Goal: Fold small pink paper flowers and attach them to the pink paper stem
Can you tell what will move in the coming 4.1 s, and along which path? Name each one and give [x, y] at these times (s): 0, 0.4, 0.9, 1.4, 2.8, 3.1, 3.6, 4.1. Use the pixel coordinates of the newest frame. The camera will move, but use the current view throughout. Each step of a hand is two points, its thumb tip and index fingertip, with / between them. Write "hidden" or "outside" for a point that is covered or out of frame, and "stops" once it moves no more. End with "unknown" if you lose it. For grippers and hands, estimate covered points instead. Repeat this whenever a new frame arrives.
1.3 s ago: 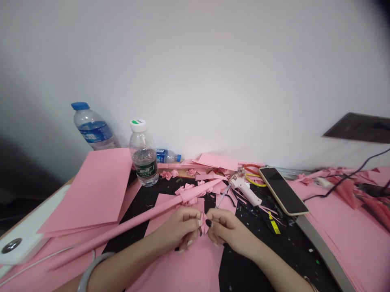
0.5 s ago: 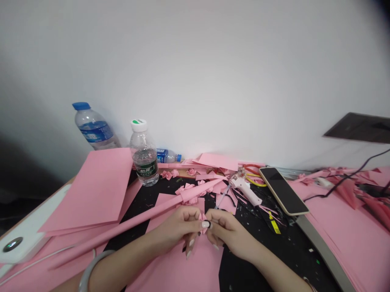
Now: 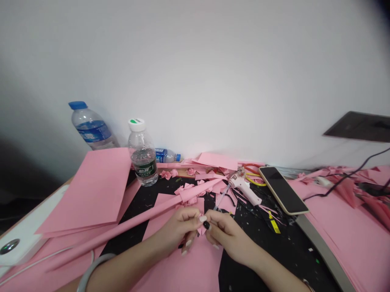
left hand: [208, 216]/[197, 230] [211, 221]/[201, 230] [208, 216]/[198, 231] [205, 218]/[200, 235] [205, 214]/[196, 232] [204, 215]/[196, 231] [207, 217]/[196, 234] [201, 211]/[201, 236]
right hand: [205, 225]/[206, 233] [205, 222]/[208, 231] [206, 220]/[211, 235] [207, 218]/[214, 237] [211, 220]/[206, 215] [209, 221]/[200, 214] [208, 220]/[215, 233] [212, 217]/[218, 228]

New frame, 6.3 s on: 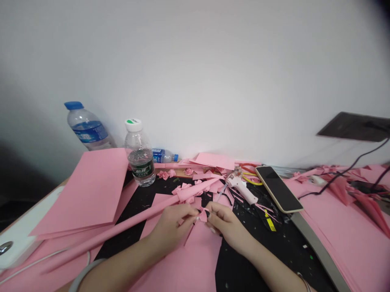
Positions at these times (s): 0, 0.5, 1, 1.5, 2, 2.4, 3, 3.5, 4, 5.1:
left hand: [195, 216]/[196, 226] [201, 215]/[195, 210] [196, 212]/[200, 202] [196, 215]/[204, 217] [200, 216]/[206, 217] [200, 216]/[205, 218] [202, 218]/[207, 216] [201, 217]/[202, 215] [201, 217]/[206, 217] [206, 218]/[199, 216]
right hand: [204, 211]/[212, 222] [207, 214]/[213, 224] [210, 215]/[203, 215] [209, 214]/[206, 219] [208, 212]/[208, 219] [209, 214]/[208, 222] [204, 214]/[208, 218] [204, 215]/[205, 219] [203, 217]/[206, 223] [208, 213]/[205, 217]

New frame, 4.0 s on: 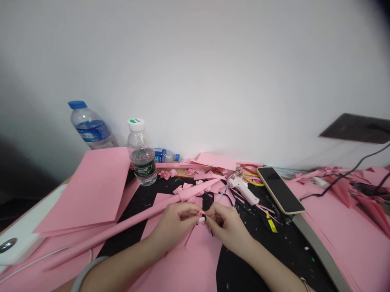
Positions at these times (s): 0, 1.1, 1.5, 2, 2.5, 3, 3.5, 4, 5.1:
small pink paper flower: [202, 215] [202, 216] [201, 211] [199, 209] [199, 208] [199, 208] [197, 201] stops
pale pink hot glue gun: [242, 188] [242, 188] [242, 188] [242, 188] [242, 188] [240, 185] [242, 180] [240, 177] [225, 198]
small pink paper square: [204, 243] [204, 243] [204, 243] [204, 243] [204, 243] [204, 243] [212, 233] [209, 229] [209, 229]
left hand: [202, 217]/[207, 217] [207, 218]/[201, 216] [206, 213]/[200, 208] [203, 208]/[199, 205] [201, 211]/[200, 201] [199, 210]/[200, 205] [198, 199]/[197, 197] [197, 204]/[198, 198] [196, 207]/[195, 202]
right hand: [205, 217]/[207, 223] [209, 213]/[207, 218] [214, 211]/[209, 210] [213, 210]/[209, 211] [221, 203]/[215, 201] [239, 189]/[244, 179] [243, 187]/[245, 179] [234, 188]/[231, 188] [224, 206]/[226, 207]

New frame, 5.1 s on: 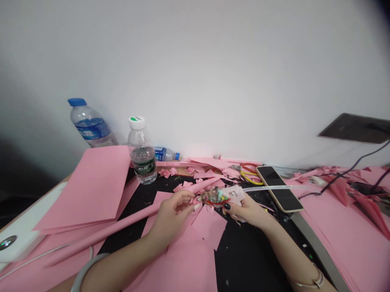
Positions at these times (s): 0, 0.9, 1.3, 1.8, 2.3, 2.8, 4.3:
small pink paper flower: [197, 202] [194, 201] [192, 198] [191, 195] [197, 201] [202, 212] [201, 212]
pale pink hot glue gun: [225, 196] [221, 199] [222, 203] [243, 173] [240, 181] [242, 185] [242, 185]
left hand: [196, 205]/[195, 200] [195, 201]/[191, 203] [194, 197]/[189, 200] [191, 196]/[188, 197] [195, 202]/[193, 201] [202, 213]/[201, 212] [202, 213]/[201, 213]
right hand: [224, 204]/[226, 205] [222, 207]/[226, 213] [221, 207]/[225, 209] [241, 181]/[244, 173] [241, 184]/[243, 172] [212, 215]/[203, 208] [213, 210]/[203, 209]

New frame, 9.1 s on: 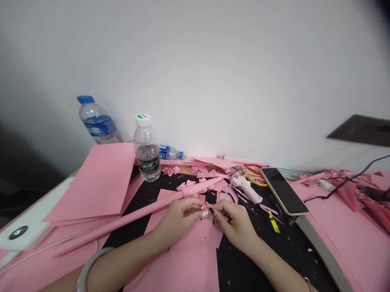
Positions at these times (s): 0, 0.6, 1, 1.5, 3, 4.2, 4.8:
left hand: [207, 213]/[208, 210] [204, 214]/[208, 214] [203, 213]/[208, 212] [204, 214]/[208, 216] [205, 215]/[206, 213] [203, 216]/[208, 213] [210, 221]/[207, 214]

